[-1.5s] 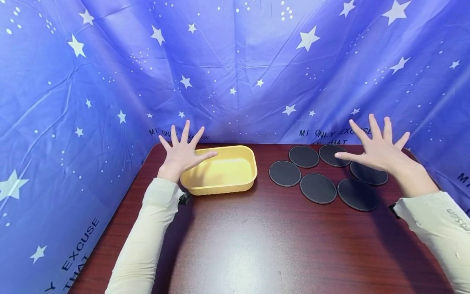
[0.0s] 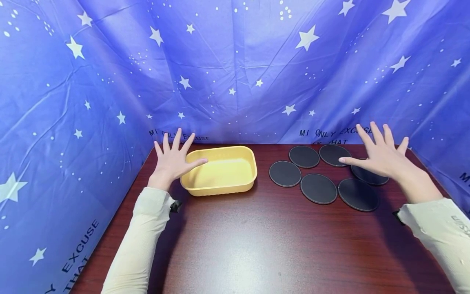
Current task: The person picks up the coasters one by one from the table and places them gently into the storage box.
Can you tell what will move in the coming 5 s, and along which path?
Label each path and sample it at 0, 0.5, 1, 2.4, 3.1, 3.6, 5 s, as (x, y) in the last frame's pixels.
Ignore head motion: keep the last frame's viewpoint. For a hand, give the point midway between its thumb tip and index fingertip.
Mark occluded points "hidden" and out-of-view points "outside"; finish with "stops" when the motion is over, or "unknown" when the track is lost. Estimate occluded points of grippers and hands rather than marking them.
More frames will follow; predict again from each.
left hand: (203, 147) (198, 151) (195, 155) (188, 171) (188, 177) (189, 177) unknown
right hand: (355, 140) (355, 143) (356, 148) (368, 159) (377, 166) (386, 163) (394, 161)

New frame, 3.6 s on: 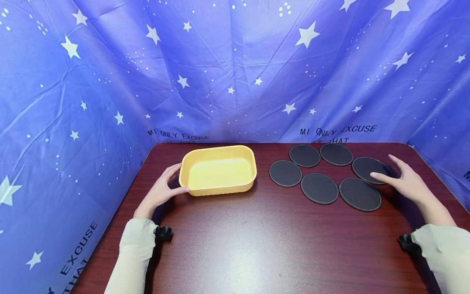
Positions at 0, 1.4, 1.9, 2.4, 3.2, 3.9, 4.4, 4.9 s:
round black coaster: (372, 171) (372, 171) (371, 171) (370, 170) (371, 171) (371, 168) (363, 165) (354, 164)

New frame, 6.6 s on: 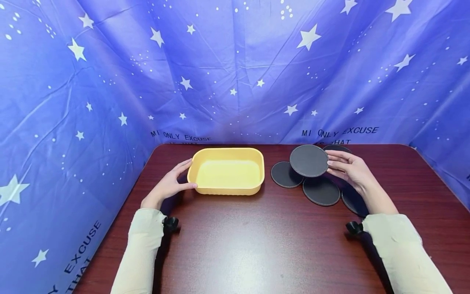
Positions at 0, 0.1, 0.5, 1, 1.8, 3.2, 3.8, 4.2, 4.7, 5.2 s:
round black coaster: (309, 161) (307, 161) (298, 160) (281, 158) (256, 159) (217, 171) (216, 176) (211, 178) stops
right hand: (332, 158) (330, 157) (320, 156) (301, 154) (277, 154) (234, 164) (230, 171) (228, 173) (229, 173) (230, 170)

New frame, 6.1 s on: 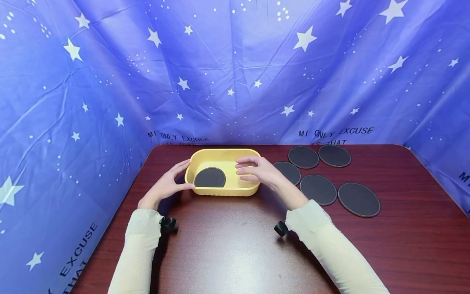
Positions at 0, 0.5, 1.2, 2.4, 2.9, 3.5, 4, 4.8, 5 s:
round black coaster: (359, 199) (359, 199) (359, 199) (359, 199) (358, 197) (356, 196) (356, 195) (346, 186) (343, 183)
right hand: (241, 167) (258, 165) (294, 166) unknown

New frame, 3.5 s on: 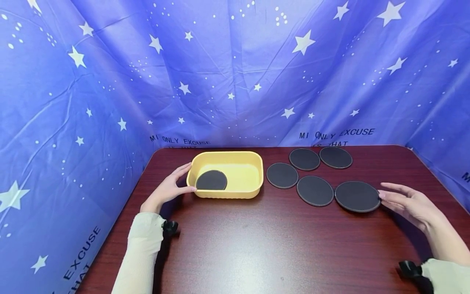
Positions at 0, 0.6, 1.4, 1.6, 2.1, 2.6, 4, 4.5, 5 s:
round black coaster: (358, 197) (358, 196) (347, 187) (344, 184) (334, 181) (321, 176) (281, 169) (267, 166) (253, 164)
right hand: (389, 192) (385, 192) (375, 184) (371, 182) (360, 177) (347, 172) (302, 163) (287, 160) (273, 159)

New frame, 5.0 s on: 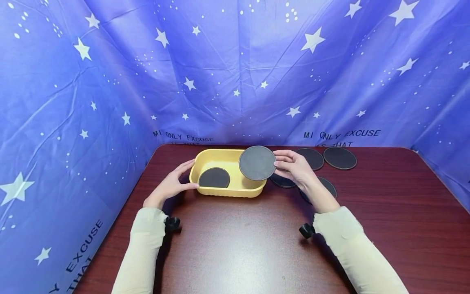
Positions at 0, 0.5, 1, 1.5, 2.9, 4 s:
round black coaster: (257, 163) (241, 164) (226, 169) (220, 175) (215, 178) (215, 178)
right hand: (278, 158) (260, 160) (243, 166) (235, 172) (235, 171) (285, 164)

